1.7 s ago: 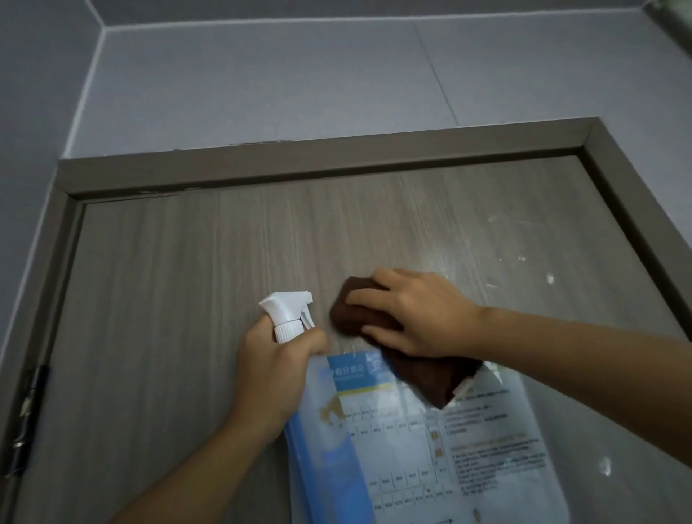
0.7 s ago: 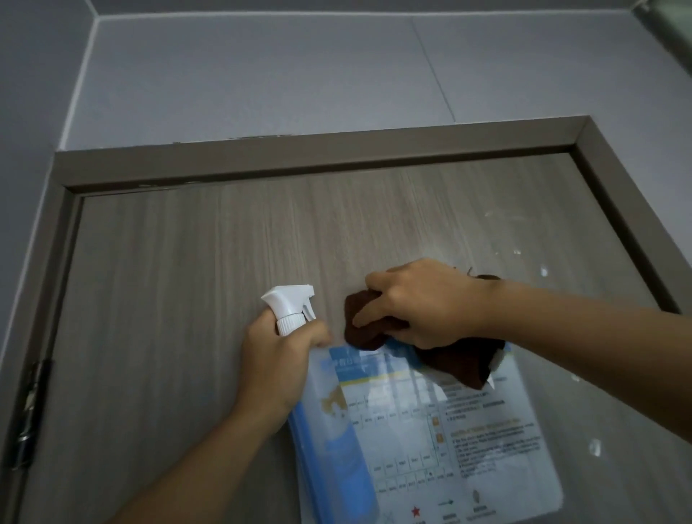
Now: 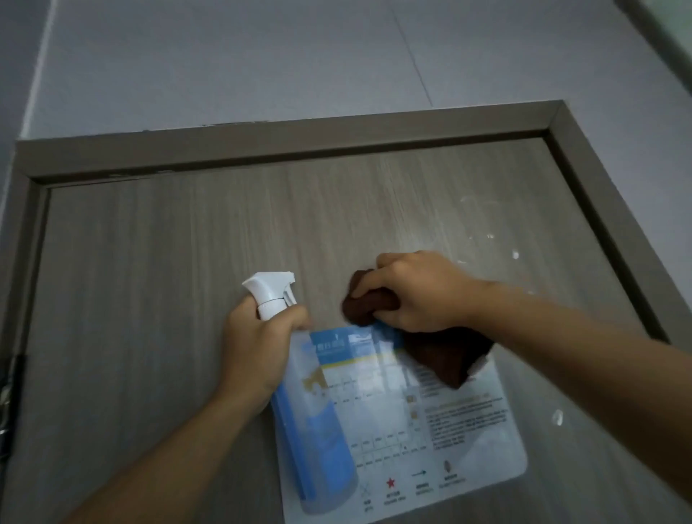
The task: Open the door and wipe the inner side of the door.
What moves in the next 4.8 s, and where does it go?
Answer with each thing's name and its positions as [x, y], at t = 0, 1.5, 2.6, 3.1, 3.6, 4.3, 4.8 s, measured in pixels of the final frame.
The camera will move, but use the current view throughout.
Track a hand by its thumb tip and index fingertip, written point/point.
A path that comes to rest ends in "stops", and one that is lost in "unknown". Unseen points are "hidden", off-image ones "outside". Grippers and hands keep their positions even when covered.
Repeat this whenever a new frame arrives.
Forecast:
spray bottle with blue liquid: [306, 398] [526, 337] [455, 341] [442, 342] [441, 336] [442, 341] [438, 348]
brown cloth: [417, 325] [590, 302] [571, 238] [522, 201] [522, 219] [525, 273] [515, 278]
left hand: [304, 317]/[295, 315] [528, 270]/[500, 252] [459, 270]/[446, 257] [445, 276]/[436, 264] [447, 278]/[435, 270] [452, 277]/[427, 273] [443, 277]/[420, 275]
right hand: [373, 310]/[350, 292] [553, 265]/[550, 227] [552, 212]/[549, 187] [508, 175]/[510, 148] [507, 192]/[507, 169] [505, 267]/[487, 234] [494, 270]/[473, 239]

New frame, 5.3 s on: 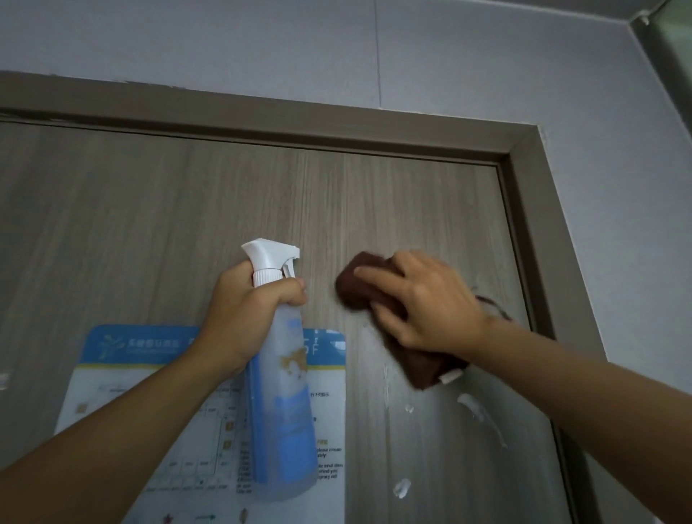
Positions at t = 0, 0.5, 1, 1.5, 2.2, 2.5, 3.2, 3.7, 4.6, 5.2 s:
spray bottle with blue liquid: [279, 373] [280, 373] [281, 373] [279, 374] [276, 374] [276, 371] [377, 479] [333, 482] [293, 491] [194, 491]
brown cloth: [402, 321] [397, 312] [412, 283] [410, 289] [421, 267] [434, 299] [521, 345] [510, 330] [452, 385] [357, 319]
left hand: [303, 292]/[293, 287] [306, 293]/[294, 288] [305, 294]/[293, 290] [300, 297]/[294, 292] [298, 300]/[298, 289] [303, 296]/[299, 287] [419, 390]/[404, 369] [378, 398]/[375, 371] [335, 412]/[336, 381] [258, 391]/[247, 373]
right hand: [377, 303]/[364, 265] [372, 291]/[358, 257] [381, 256]/[366, 224] [392, 257]/[393, 221] [413, 236]/[421, 207] [405, 285]/[387, 255] [501, 306]/[505, 265] [485, 302]/[490, 261] [421, 366]/[402, 325] [328, 308]/[305, 280]

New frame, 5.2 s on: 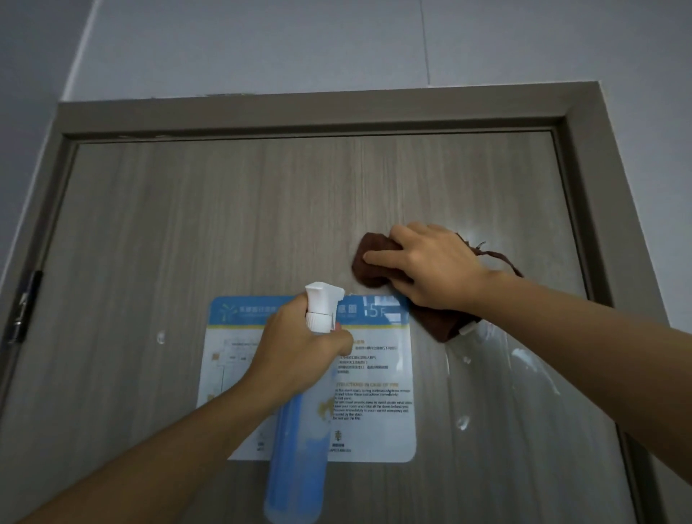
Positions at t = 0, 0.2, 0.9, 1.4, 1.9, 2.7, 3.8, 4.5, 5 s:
spray bottle with blue liquid: [306, 411] [303, 404] [292, 403] [291, 407] [292, 403] [367, 402] [495, 482] [411, 447] [389, 428]
brown cloth: [417, 285] [422, 285] [380, 287] [404, 273] [425, 281] [540, 301] [616, 391] [556, 363] [537, 379]
left hand: [343, 343]/[333, 329] [343, 338]/[332, 324] [314, 344]/[313, 325] [317, 344]/[312, 325] [319, 342]/[313, 323] [394, 338]/[388, 315] [535, 429]/[526, 408] [438, 380]/[436, 353] [415, 374]/[417, 346]
right hand: [391, 278]/[370, 254] [393, 278]/[374, 258] [357, 283]/[339, 282] [375, 279]/[361, 282] [392, 283]/[377, 285] [517, 268]/[517, 231] [598, 354]/[604, 312] [537, 333]/[554, 299] [532, 360]/[537, 321]

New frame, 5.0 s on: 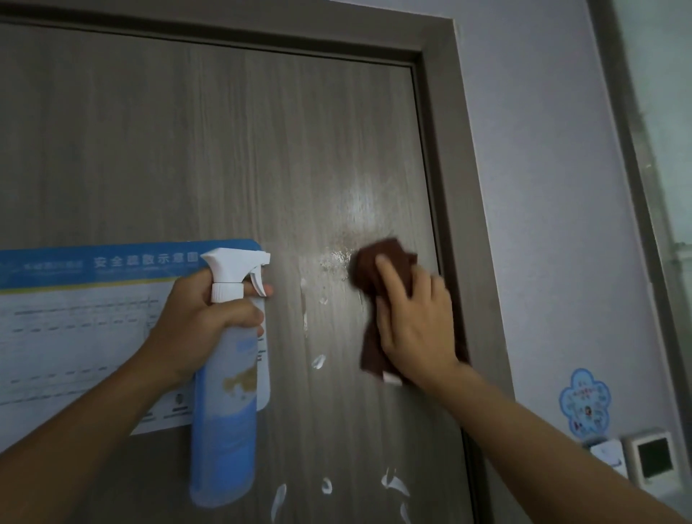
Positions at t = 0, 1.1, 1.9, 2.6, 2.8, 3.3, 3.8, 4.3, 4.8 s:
spray bottle with blue liquid: [228, 380] [227, 387] [230, 386] [226, 387] [221, 407] [248, 427] [232, 392] [223, 393] [223, 394]
brown cloth: [386, 311] [385, 320] [374, 231] [353, 248] [375, 298] [379, 302] [367, 295] [362, 317] [353, 303]
left hand: [257, 320]/[267, 292] [261, 326]/[270, 295] [264, 323]/[268, 301] [264, 325]/[268, 300] [269, 350]/[281, 320] [292, 363]/[297, 343] [268, 328]/[274, 305] [254, 334]/[264, 302] [255, 332]/[263, 303]
right hand: [382, 294]/[388, 257] [381, 318]/[384, 271] [372, 221]/[378, 180] [348, 242]/[348, 202] [366, 291]/[370, 252] [371, 291]/[377, 256] [356, 274]/[363, 239] [340, 292]/[346, 256] [329, 276]/[336, 247]

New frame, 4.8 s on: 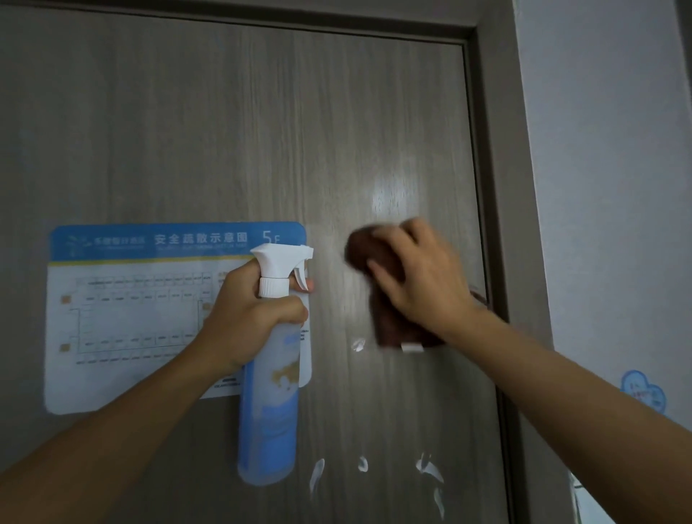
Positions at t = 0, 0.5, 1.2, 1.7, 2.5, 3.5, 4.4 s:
spray bottle with blue liquid: [271, 367] [269, 367] [301, 492] [308, 489] [272, 407] [281, 406] [279, 408]
brown cloth: [395, 288] [396, 320] [401, 309] [402, 310] [391, 310] [362, 282] [372, 375]
left hand: [303, 311]/[308, 284] [299, 315]/[306, 287] [342, 422]/[343, 391] [342, 423]/[341, 396] [304, 347]/[312, 314] [299, 348]/[302, 317] [299, 351]/[302, 317]
right hand: [372, 261]/[379, 232] [392, 304]/[390, 267] [397, 290]/[403, 255] [388, 290]/[399, 255] [382, 290]/[391, 255] [347, 264]/[352, 228] [359, 363]/[359, 319]

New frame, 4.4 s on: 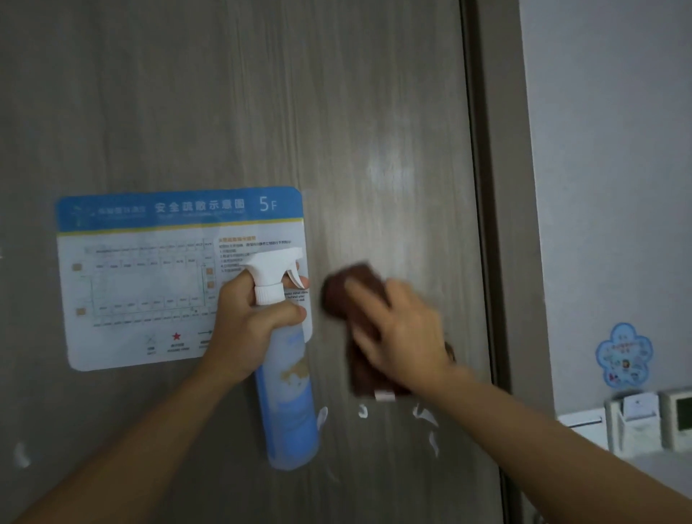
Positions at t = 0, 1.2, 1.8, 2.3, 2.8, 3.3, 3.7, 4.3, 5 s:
spray bottle with blue liquid: [282, 361] [334, 494] outside outside outside outside outside outside outside
brown cloth: [370, 332] [475, 411] [508, 500] [512, 508] [506, 491] [489, 502] [437, 472] [438, 505] [444, 454]
left hand: [299, 309]/[301, 278] [363, 435]/[362, 389] outside/[440, 503] outside/[434, 505] outside/[439, 496] outside/[431, 521] outside/[389, 494] [380, 517]/[363, 480] [402, 513]/[384, 496]
right hand: [358, 321]/[356, 280] [463, 382]/[470, 343] [499, 465]/[510, 421] [502, 471]/[513, 427] [494, 457]/[501, 416] [473, 464]/[475, 421] [427, 465]/[434, 419] [427, 491]/[434, 447] [434, 439]/[433, 402]

